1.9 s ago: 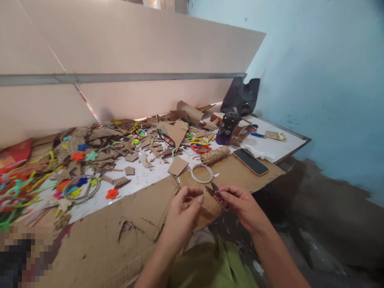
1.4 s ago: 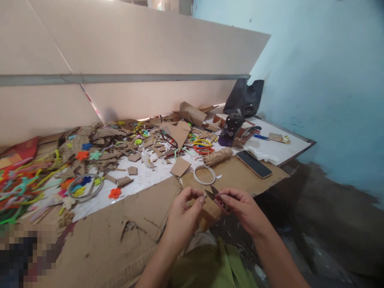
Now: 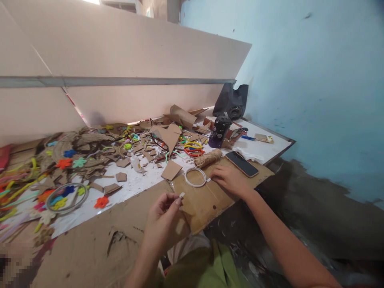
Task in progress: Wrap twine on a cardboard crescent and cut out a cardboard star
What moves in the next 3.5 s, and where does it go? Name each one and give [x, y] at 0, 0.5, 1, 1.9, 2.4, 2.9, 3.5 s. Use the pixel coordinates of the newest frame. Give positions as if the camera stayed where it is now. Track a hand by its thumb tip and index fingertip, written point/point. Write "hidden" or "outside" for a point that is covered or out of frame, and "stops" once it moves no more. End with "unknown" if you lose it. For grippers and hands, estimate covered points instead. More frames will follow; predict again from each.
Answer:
small white tape piece: [182, 195] [181, 195] [184, 194] [181, 197] [179, 196] [177, 195] [173, 193]
left hand: [184, 196]/[180, 200] [184, 196]/[179, 200] [184, 195]/[181, 199] [180, 199]/[183, 200] [180, 199]/[183, 200] [177, 199]/[182, 196] [175, 196]/[180, 196]
right hand: [213, 177]/[211, 180] [213, 178]/[210, 181] [208, 182]/[207, 186] [187, 196]/[187, 200] [185, 195]/[185, 198] [182, 198]/[179, 197] [179, 203]/[175, 198]

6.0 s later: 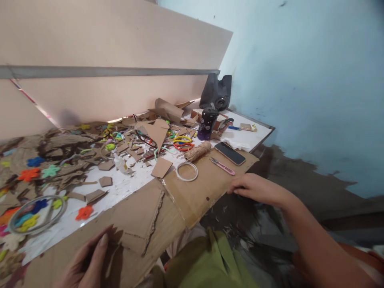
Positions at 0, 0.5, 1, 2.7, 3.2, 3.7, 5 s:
small cardboard square: [161, 167] [161, 167] [161, 167] [161, 167] [161, 167] [161, 167] [160, 176]
right hand: [228, 189]/[223, 193] [222, 195]/[221, 199] unknown

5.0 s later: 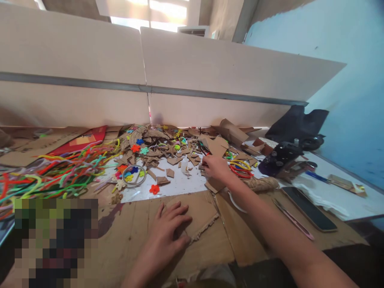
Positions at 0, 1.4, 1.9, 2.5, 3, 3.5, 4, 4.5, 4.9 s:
red pencil: hidden [259, 201] [230, 202] [215, 201] [218, 200] [214, 199] stops
small cardboard square: [212, 186] [222, 166] stops
left hand: [186, 238]/[193, 222] [183, 236]/[192, 221] [186, 241]/[189, 216] [185, 244]/[191, 219] [182, 243]/[188, 227] [182, 244]/[188, 230] stops
right hand: [207, 165]/[203, 165] [281, 175]/[260, 186] [221, 191]/[220, 199] [203, 200]/[204, 204] [204, 199]/[207, 203] [200, 199]/[203, 203] [201, 197]/[204, 201] stops

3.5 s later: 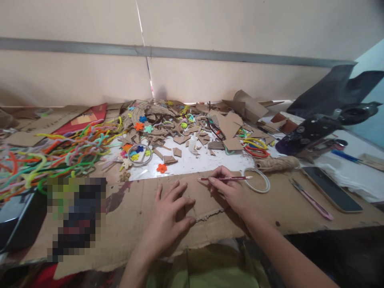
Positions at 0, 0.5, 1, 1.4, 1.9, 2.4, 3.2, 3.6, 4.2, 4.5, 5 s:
red pencil: [225, 178] [225, 177] [224, 177] [225, 177] [225, 177] [224, 177] [224, 178] [225, 184] [227, 209] [232, 174] [224, 174]
left hand: [190, 219]/[196, 206] [190, 218]/[196, 206] [190, 218]/[194, 205] [190, 218]/[193, 206] [190, 218]/[193, 205] [191, 218]/[193, 205] [191, 219]/[192, 204] [192, 219]/[191, 204] [192, 218]/[191, 204] [191, 218]/[191, 202] [190, 217]/[193, 198]
right hand: [209, 178]/[212, 182] [210, 176]/[213, 180] [209, 176]/[213, 181] [210, 175]/[214, 178] [210, 175]/[215, 179] [209, 175]/[214, 180] [209, 176]/[213, 181] [209, 184]/[214, 188] [210, 210]/[214, 214] [216, 177]/[218, 178] [207, 174]/[212, 179]

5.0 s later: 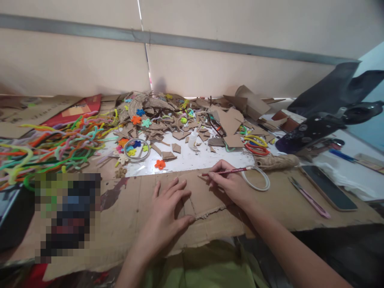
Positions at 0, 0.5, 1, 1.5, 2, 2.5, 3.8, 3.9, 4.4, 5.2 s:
red pencil: [226, 172] [224, 172] [232, 176] [262, 199] [246, 180] [226, 172] [242, 185] [246, 186] [269, 202] [244, 186]
left hand: [189, 215]/[193, 196] [189, 216]/[192, 197] [189, 216]/[192, 197] [189, 213]/[192, 196] [189, 214]/[192, 196] [189, 215]/[192, 196] [189, 213]/[191, 196] [189, 212]/[191, 196] [189, 211]/[191, 195] [191, 214]/[186, 181]
right hand: [208, 172]/[212, 176] [207, 173]/[211, 176] [214, 179]/[218, 182] [239, 199]/[244, 203] [224, 181]/[228, 184] [209, 174]/[212, 177] [225, 186]/[228, 190] [227, 188]/[231, 192] [244, 200]/[249, 205] [221, 185]/[222, 186]

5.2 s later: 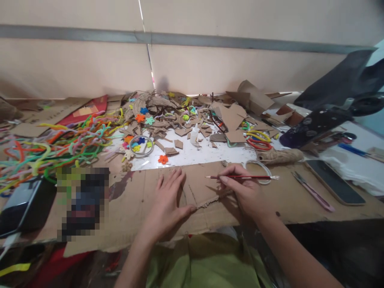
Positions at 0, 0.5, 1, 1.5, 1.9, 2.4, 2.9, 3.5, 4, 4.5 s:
red pencil: [242, 178] [242, 173] [252, 171] [252, 172] [253, 168] [251, 168] [249, 166] [248, 166] [247, 166] [248, 162]
left hand: [192, 205]/[187, 174] [192, 205]/[187, 174] [190, 205]/[186, 174] [190, 203]/[184, 168] [189, 201]/[184, 169] [189, 202]/[184, 170] [188, 201]/[184, 170] [188, 201]/[184, 170] [184, 201]/[184, 171] [179, 201]/[180, 172]
right hand: [220, 177]/[221, 178] [220, 169]/[222, 170] [230, 163]/[232, 165] [240, 160]/[226, 158] [248, 157]/[230, 159] [246, 156]/[231, 160] [246, 155]/[231, 161] [245, 156]/[229, 162] [245, 155]/[229, 161] [256, 153]/[239, 154]

